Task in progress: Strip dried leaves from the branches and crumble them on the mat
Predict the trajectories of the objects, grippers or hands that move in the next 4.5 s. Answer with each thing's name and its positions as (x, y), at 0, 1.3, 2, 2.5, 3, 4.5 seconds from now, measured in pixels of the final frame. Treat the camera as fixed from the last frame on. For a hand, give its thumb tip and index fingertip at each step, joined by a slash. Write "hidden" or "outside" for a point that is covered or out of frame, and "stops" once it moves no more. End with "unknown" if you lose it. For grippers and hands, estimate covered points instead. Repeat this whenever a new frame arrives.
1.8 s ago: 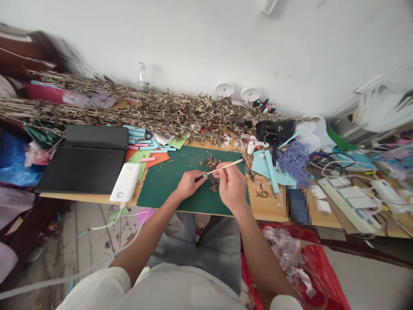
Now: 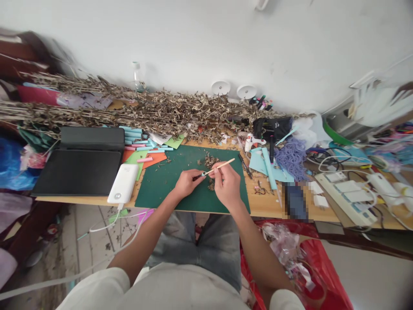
thin wooden stick: (219, 166) (212, 162) (215, 160) (212, 157) (207, 160) (216, 159)
right hand: (218, 169)/(213, 170) (213, 165)/(208, 167) (212, 164)/(208, 166) (210, 162)/(206, 165) (203, 162)/(201, 167) (207, 162)/(204, 169)

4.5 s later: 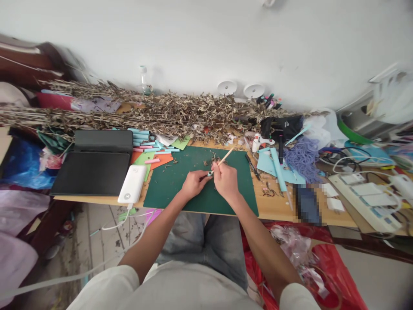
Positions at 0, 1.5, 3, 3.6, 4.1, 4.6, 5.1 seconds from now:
thin wooden stick: (223, 160) (247, 170) (231, 166) stops
small light blue paper tube: (210, 174) (203, 168) (209, 173) (208, 172) (201, 167) (200, 166) (204, 171)
left hand: (210, 177)/(211, 178) (206, 171)/(207, 173) (210, 177)/(211, 176) (208, 177)/(211, 175) (204, 170)/(204, 169) (204, 170)/(205, 165) (207, 172)/(209, 173)
right hand: (213, 163)/(210, 169) (241, 164)/(239, 175) (213, 171)/(210, 170) (212, 174)/(210, 171) (216, 163)/(212, 162) (210, 166)/(206, 165) (216, 171)/(213, 169)

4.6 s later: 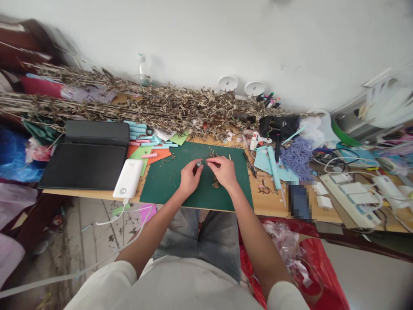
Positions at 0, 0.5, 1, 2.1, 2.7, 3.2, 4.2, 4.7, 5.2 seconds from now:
small light blue paper tube: (198, 163) (202, 168) (204, 170) stops
left hand: (202, 166)/(203, 162) (205, 169)/(206, 170) (209, 172)/(209, 172) stops
right hand: (208, 163)/(204, 162) (214, 167)/(211, 166) (216, 170)/(213, 169) (209, 171)/(208, 167) (209, 173)/(206, 169) (210, 173)/(205, 170) (208, 169)/(207, 172) (208, 173)/(204, 174) (210, 171)/(208, 172)

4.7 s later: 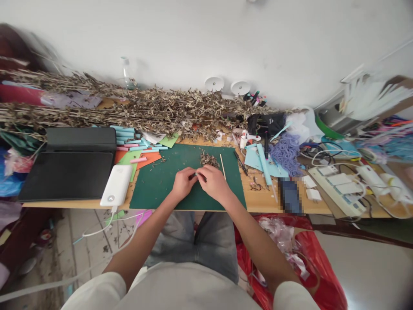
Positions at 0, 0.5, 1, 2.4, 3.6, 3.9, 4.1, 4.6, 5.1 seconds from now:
thin wooden stick: (223, 170) (223, 170) (223, 170) (223, 170) (228, 171) (235, 162) (230, 167) (218, 173) (218, 170)
right hand: (199, 174)/(195, 175) (201, 172)/(199, 173) (200, 175)/(198, 176) (199, 174)/(194, 173) (232, 174)/(231, 175) (226, 165)/(226, 161) (217, 168)/(215, 167) (210, 173)/(207, 172) (212, 171)/(208, 170)

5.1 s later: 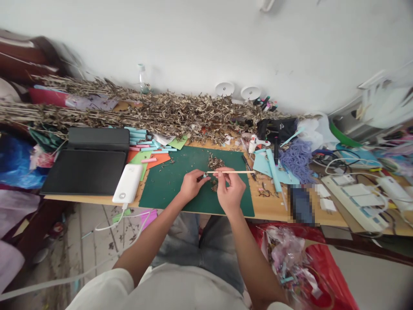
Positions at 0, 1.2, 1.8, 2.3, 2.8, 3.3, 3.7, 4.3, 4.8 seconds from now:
thin wooden stick: (230, 172) (225, 173) (222, 177) (226, 171) (222, 159) (223, 163) (218, 163) (225, 164) (216, 167)
right hand: (221, 174)/(217, 172) (218, 174)/(213, 174) (216, 176)/(211, 176) (218, 173)/(214, 173) (217, 165)/(213, 165) (216, 169)/(212, 169) (214, 170)/(209, 170) (217, 169)/(214, 169) (213, 171)/(208, 172)

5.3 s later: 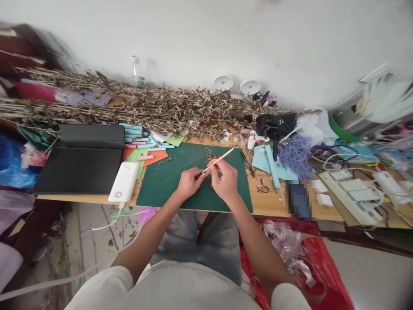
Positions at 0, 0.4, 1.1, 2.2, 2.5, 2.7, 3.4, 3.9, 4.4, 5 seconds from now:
thin wooden stick: (219, 160) (216, 161) (221, 163) (221, 162) (220, 160) (230, 163) (234, 170) stops
right hand: (213, 166)/(209, 166) (212, 167)/(208, 166) (214, 167)/(210, 167) (215, 168)/(210, 167) (214, 168)/(210, 167) (221, 166)/(217, 165) (224, 178)/(224, 174) (217, 175)/(213, 173) stops

